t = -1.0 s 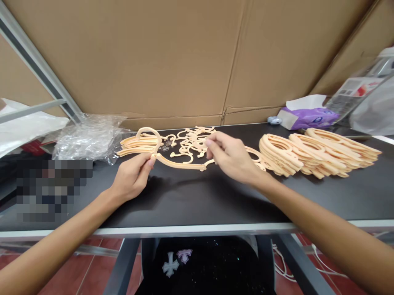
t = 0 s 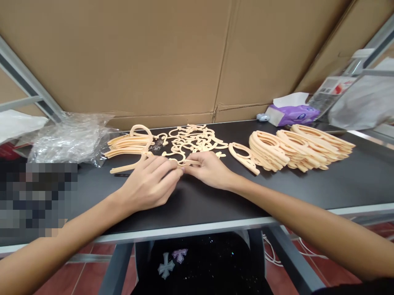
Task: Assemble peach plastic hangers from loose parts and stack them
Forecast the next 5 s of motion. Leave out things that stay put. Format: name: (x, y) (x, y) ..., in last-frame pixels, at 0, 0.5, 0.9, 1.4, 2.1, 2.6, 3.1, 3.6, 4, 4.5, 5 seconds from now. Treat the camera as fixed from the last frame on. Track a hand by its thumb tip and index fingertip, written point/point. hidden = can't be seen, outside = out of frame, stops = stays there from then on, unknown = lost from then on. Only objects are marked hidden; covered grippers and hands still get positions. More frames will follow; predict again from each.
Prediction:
peach plastic folding hanger: (147, 157) (144, 163) (142, 179) (140, 182) (139, 177) (139, 174) (140, 169) stops
small peach plastic hook piece: (191, 163) (191, 165) (195, 159) (197, 165) (192, 165) (188, 165) (199, 169) (188, 173) (189, 167) (190, 172) (190, 173)
left hand: (173, 177)/(177, 176) (176, 170)/(178, 167) (175, 169)/(177, 158) (175, 168)/(176, 167) (173, 171)/(175, 172) (176, 176)/(178, 176) (175, 175)/(178, 176) (176, 174)/(175, 177) stops
right hand: (181, 169)/(190, 173) (181, 169)/(190, 175) (186, 162)/(191, 170) (192, 154)/(192, 161) (193, 154)/(193, 161) (188, 157)/(189, 164) (195, 156)/(193, 163) (189, 174)/(199, 178) (190, 168)/(194, 173) (193, 173)/(202, 180) (192, 173)/(202, 180)

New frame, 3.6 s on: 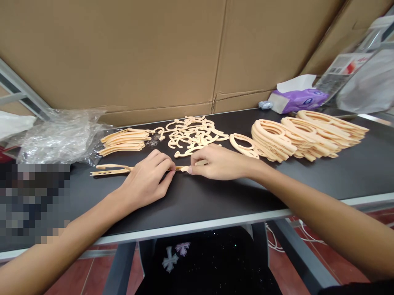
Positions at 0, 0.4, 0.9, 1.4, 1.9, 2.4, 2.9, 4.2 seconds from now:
right hand: (187, 170)/(198, 173) (188, 163)/(193, 168) (191, 168)/(202, 176) (190, 168)/(201, 176) (191, 166)/(197, 175) (191, 166)/(197, 174) (191, 167)/(195, 172) (189, 169)/(188, 170)

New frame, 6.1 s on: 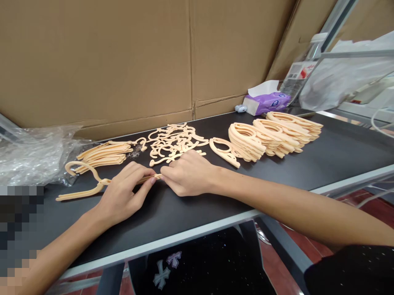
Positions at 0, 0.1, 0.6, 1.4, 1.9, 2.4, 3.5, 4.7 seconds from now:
peach plastic folding hanger: (104, 182) (104, 182) (104, 182) (103, 183) (102, 184) (102, 183) (102, 184) (78, 143)
small peach plastic hook piece: (159, 176) (160, 176) (159, 176) (159, 176) (157, 177) (157, 177) (158, 177) (161, 161)
left hand: (153, 178)/(155, 178) (153, 178)/(155, 179) (152, 178)/(155, 177) (150, 178)/(154, 177) (150, 179)/(152, 180) (148, 180)/(151, 180) (150, 179)/(152, 179) (92, 144)/(114, 139)
right hand: (163, 177)/(168, 175) (163, 177)/(168, 175) (163, 176)/(168, 174) (163, 176)/(168, 174) (161, 177)/(168, 176) (162, 177)/(168, 176) (162, 177)/(169, 175) (161, 161)/(172, 170)

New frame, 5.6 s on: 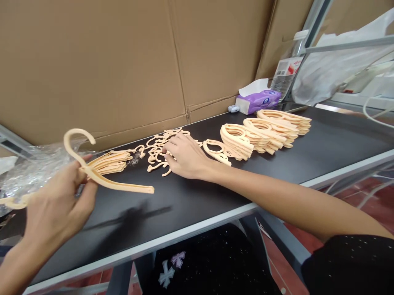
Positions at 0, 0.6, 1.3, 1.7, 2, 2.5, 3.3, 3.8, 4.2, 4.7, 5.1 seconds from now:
peach plastic folding hanger: (85, 169) (103, 181) (117, 181) (121, 188) stops
small peach plastic hook piece: (9, 202) (51, 220) (57, 203) (51, 207) (54, 205) stops
small peach plastic hook piece: (167, 171) (159, 177) (166, 172) (167, 174) (167, 170) stops
left hand: (100, 178)/(92, 183) (115, 196)/(109, 187) (155, 181)/(160, 177) (155, 183)/(160, 179) (156, 182)/(159, 182) (158, 183)/(160, 185) stops
right hand: (167, 154)/(165, 155) (155, 181)/(163, 185) (160, 177)/(168, 183) (161, 177)/(170, 183) (162, 170)/(164, 176) (172, 140)/(174, 147) (173, 150)/(175, 157) (173, 153)/(174, 158) (173, 154)/(173, 159) (173, 154)/(175, 160) (173, 163)/(166, 167)

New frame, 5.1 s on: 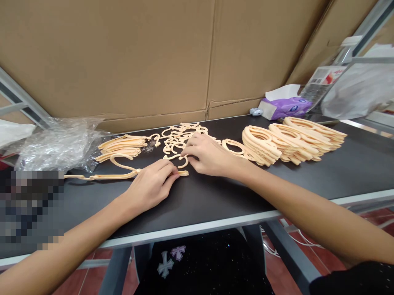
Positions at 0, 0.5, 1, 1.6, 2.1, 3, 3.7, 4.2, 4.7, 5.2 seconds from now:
small peach plastic hook piece: hidden hidden hidden hidden hidden (210, 138) (210, 133) (195, 153) (201, 161) (201, 160)
right hand: (190, 156)/(182, 158) (187, 160)/(183, 166) (187, 160)/(183, 165) (190, 157)/(186, 161) (189, 157)/(188, 161) (217, 130)/(213, 129) (214, 130)/(215, 131) (198, 150)/(197, 153) (206, 150)/(208, 155) (206, 151)/(207, 157)

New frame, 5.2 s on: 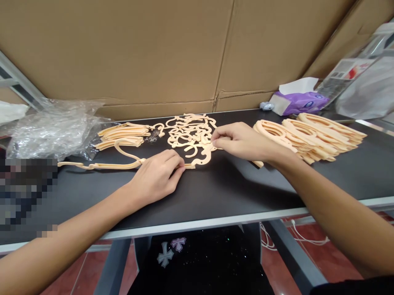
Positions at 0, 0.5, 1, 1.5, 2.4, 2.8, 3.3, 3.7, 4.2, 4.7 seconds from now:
small peach plastic hook piece: (209, 153) (208, 153) (206, 153) (207, 154) (207, 155) (207, 155) (208, 156) (208, 158) (209, 160) (209, 165)
right hand: (215, 144)/(215, 150) (208, 148)/(213, 148) (205, 148)/(215, 150) (204, 149)/(216, 152) (205, 150)/(213, 152) (208, 150)/(214, 149) (209, 154)/(219, 156) (210, 155)/(222, 159) (209, 155)/(225, 160) (220, 162)/(228, 166)

